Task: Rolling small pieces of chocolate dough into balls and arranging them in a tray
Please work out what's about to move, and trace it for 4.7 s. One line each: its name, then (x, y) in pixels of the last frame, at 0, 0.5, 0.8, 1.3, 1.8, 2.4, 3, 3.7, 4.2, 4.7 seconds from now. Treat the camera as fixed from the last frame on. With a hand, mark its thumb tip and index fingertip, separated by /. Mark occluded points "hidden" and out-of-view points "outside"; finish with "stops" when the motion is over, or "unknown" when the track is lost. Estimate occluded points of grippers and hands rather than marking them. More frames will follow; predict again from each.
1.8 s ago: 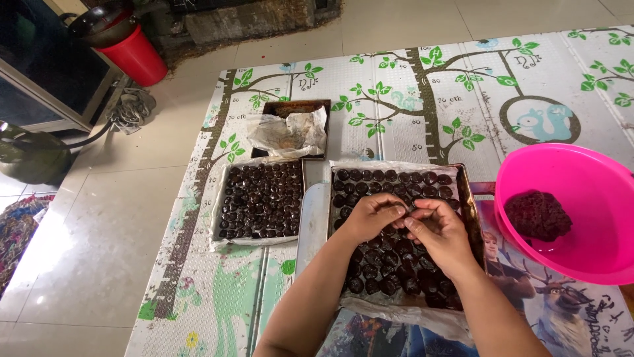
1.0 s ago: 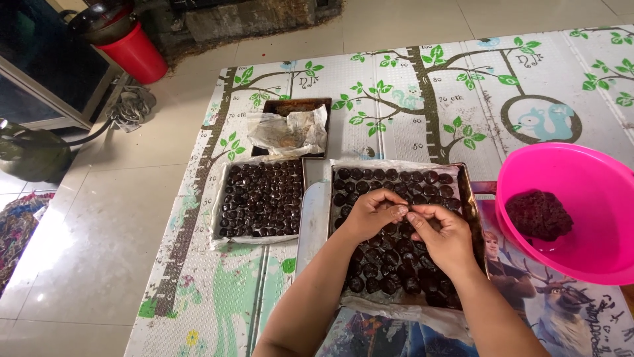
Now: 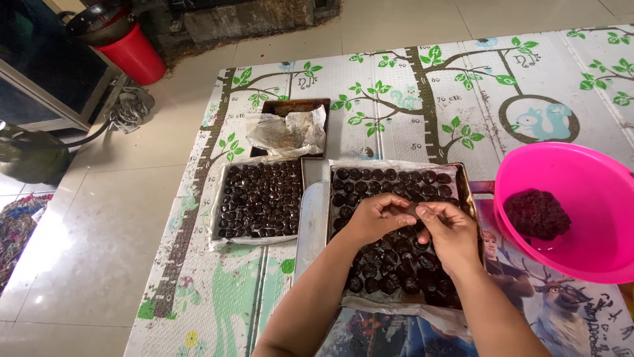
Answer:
small chocolate dough piece: (412, 210) (410, 206) (412, 207) (416, 205) (412, 206) (411, 206) (415, 213) (390, 288) (408, 296) (417, 297)
left hand: (409, 220)/(406, 206) (407, 216)/(407, 200) (409, 214)/(411, 197) (406, 211)/(411, 198) (410, 215)/(412, 202) (410, 211)/(414, 211) (413, 222)/(412, 222) (380, 193)/(391, 200) (383, 318)/(382, 309) (390, 314)/(385, 312)
right hand: (420, 210)/(421, 207) (417, 215)/(422, 210) (421, 212)/(423, 208) (425, 211)/(430, 198) (422, 214)/(422, 204) (423, 215)/(423, 205) (425, 220)/(422, 210) (397, 300)/(392, 288) (422, 307)/(414, 293) (427, 305)/(426, 295)

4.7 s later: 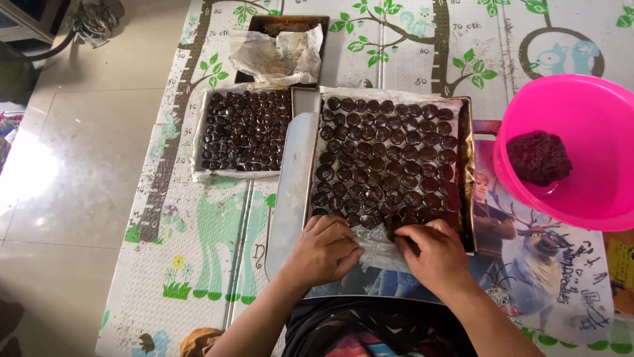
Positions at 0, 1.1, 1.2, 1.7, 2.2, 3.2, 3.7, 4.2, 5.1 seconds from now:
small chocolate dough piece: hidden hidden hidden hidden hidden (445, 172) (415, 131) (391, 96) (385, 99)
left hand: (361, 249)/(356, 247) (319, 191)/(304, 172) (323, 197)/(310, 178) (335, 211)/(331, 196) (333, 210)/(331, 200) (408, 222)/(403, 170) (390, 173)/(395, 166) (382, 104)/(379, 96) (378, 105)/(375, 89)
right hand: (401, 242)/(401, 232) (505, 246)/(521, 222) (572, 201)/(579, 182) (563, 168)/(550, 136) (563, 160)/(566, 144) (456, 186)/(450, 164) (404, 181)/(389, 163) (395, 102)/(392, 68) (385, 112)/(384, 90)

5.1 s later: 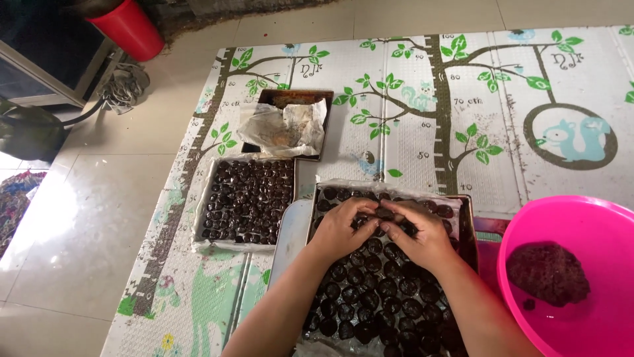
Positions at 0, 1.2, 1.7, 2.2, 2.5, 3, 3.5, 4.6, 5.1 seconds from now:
left hand: (376, 220)/(374, 204) (381, 218)/(378, 214) (381, 217)/(373, 215) (385, 223)/(378, 219) (382, 219)/(378, 217) (378, 215)/(378, 214) (379, 217)/(379, 216) (377, 219)/(378, 220) (377, 216)/(379, 212)

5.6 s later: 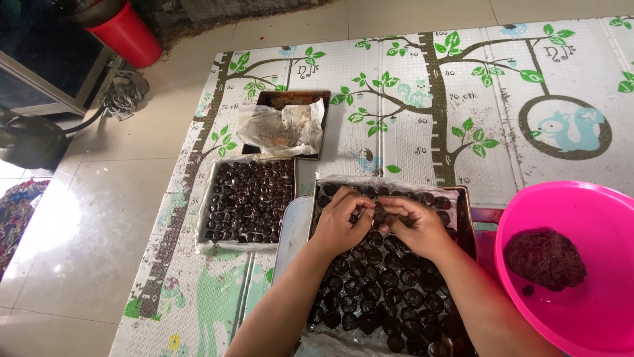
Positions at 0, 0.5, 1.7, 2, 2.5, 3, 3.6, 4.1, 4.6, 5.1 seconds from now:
small chocolate dough piece: (379, 213) (383, 212) (384, 213) (384, 211) (383, 206) (390, 205) (388, 212) (390, 212) (394, 211) (383, 202)
left hand: (370, 207)/(371, 206) (377, 209)/(377, 204) (374, 209)/(372, 207) (374, 209)/(375, 203) (370, 212)/(376, 196) (376, 214)/(377, 202) (375, 212)/(379, 202) (377, 216)/(381, 205) (389, 231)/(395, 202) (384, 222)/(380, 184)
right hand: (390, 221)/(383, 198) (393, 222)/(387, 201) (391, 227)/(387, 211) (394, 228)/(387, 214) (391, 218)/(385, 201) (391, 224)/(388, 189) (388, 224)/(383, 204) (389, 220)/(381, 199) (390, 218)/(384, 211) (388, 219)/(388, 187)

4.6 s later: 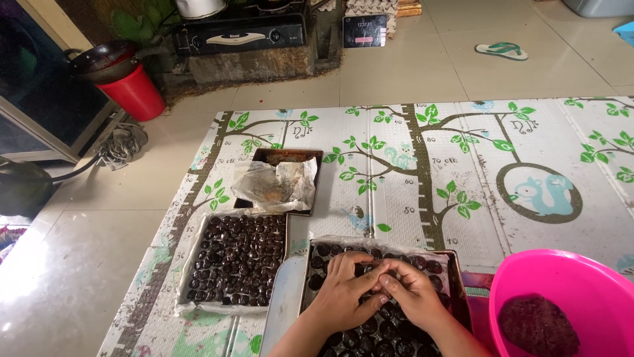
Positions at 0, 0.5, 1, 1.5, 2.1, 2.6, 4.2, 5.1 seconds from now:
small chocolate dough piece: (387, 274) (377, 265) (381, 308) (390, 343) hidden hidden hidden hidden
left hand: (383, 295)/(389, 265) (378, 286)/(374, 248) (373, 313)/(383, 295) (371, 338)/(383, 322) outside/(402, 352) outside outside outside
right hand: (383, 280)/(377, 273) (381, 283)/(380, 249) (370, 336)/(371, 289) outside/(398, 321) outside outside outside outside

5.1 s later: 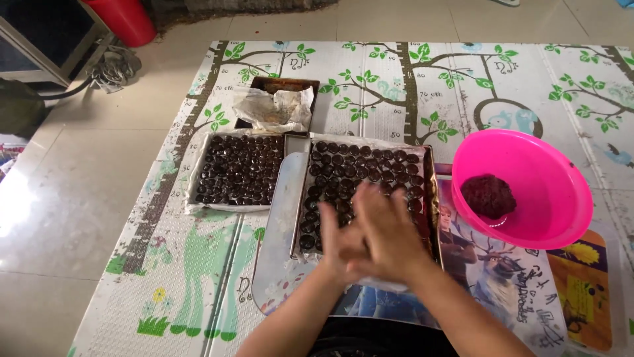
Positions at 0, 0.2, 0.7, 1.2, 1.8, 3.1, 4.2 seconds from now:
small chocolate dough piece: hidden hidden hidden hidden hidden (372, 155) (350, 142)
left hand: (318, 204)/(383, 190) (328, 261)/(352, 195) (325, 191)/(404, 182) (325, 195)/(388, 183) (346, 200)/(385, 195) (368, 152)/(374, 148) (344, 140)/(353, 144)
right hand: (330, 274)/(343, 205) (332, 284)/(341, 205) (338, 265)/(364, 178) (330, 305)/(341, 208) (320, 299)/(333, 208) (365, 163)/(364, 135) (362, 161)/(362, 134)

